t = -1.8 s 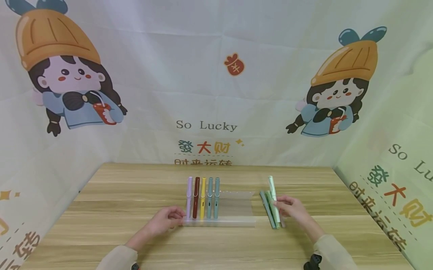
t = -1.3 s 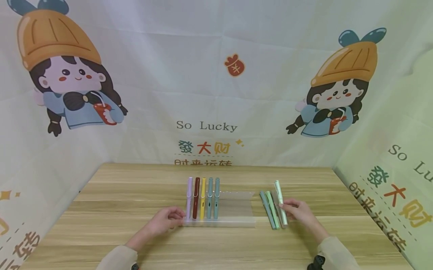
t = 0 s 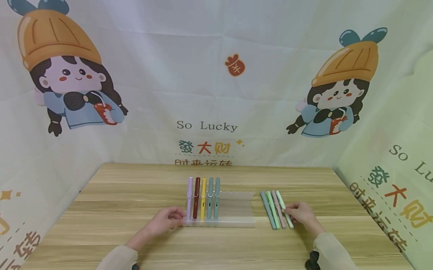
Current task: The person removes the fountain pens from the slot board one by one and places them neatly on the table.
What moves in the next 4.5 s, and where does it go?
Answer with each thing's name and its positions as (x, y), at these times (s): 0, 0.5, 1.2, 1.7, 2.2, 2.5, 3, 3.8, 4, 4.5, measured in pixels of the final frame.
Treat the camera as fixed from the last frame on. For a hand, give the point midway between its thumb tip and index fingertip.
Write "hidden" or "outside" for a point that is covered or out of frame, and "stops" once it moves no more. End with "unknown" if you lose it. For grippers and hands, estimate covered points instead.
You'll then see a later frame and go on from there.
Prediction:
right hand: (274, 205) (275, 206) (271, 199) (260, 199) (247, 200) (241, 200) (231, 200) (219, 197) (216, 198) (213, 198)

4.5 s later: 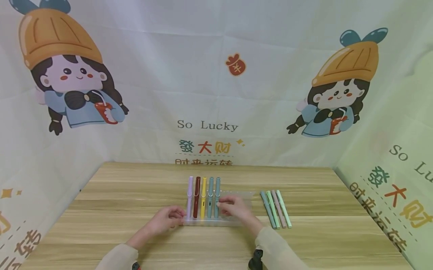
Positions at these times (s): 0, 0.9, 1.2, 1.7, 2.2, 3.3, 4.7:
gray-blue fountain pen: (218, 198) (219, 198) (221, 196) (227, 192) (237, 194) (261, 199) (286, 204)
right hand: (213, 197) (213, 197) (215, 194) (222, 190) (230, 193) (253, 195) (276, 199)

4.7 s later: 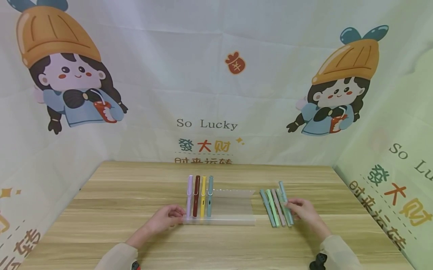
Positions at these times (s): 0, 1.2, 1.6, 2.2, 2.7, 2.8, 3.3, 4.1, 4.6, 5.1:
right hand: (276, 198) (279, 202) (279, 202) (279, 202) (279, 199) (278, 199) (268, 199) (247, 200) (235, 199) (226, 195)

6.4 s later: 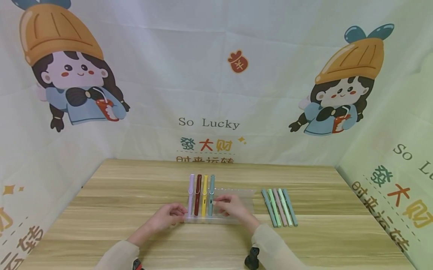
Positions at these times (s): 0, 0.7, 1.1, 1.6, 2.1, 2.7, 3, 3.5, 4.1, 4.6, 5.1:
gray-blue fountain pen: (212, 196) (212, 196) (212, 195) (213, 193) (220, 193) (232, 196) (238, 196) (250, 198) (266, 199) (279, 199) (290, 201)
right hand: (209, 197) (205, 197) (206, 197) (207, 192) (214, 192) (226, 194) (231, 195) (242, 195) (257, 195) (269, 195) (279, 196)

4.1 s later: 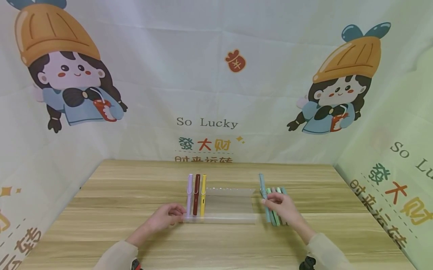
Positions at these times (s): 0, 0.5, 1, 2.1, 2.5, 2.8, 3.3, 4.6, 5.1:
gray-blue fountain pen: (265, 198) (278, 198) (288, 200) (296, 204) stops
right hand: (255, 194) (268, 194) (277, 195) (285, 199) (285, 200) (284, 200) (284, 201) (282, 194) (262, 195)

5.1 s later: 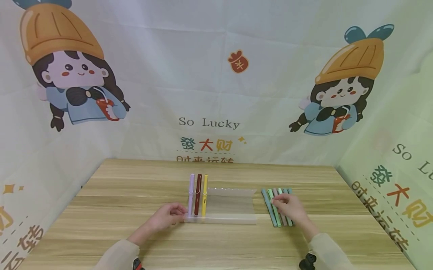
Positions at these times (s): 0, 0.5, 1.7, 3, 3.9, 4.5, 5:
yellow fountain pen: (205, 196) (205, 196) (205, 196) (205, 196) (205, 195) (208, 191) (216, 191)
right hand: (264, 196) (245, 195) (215, 196) (203, 196) (200, 198) (203, 192) (210, 191)

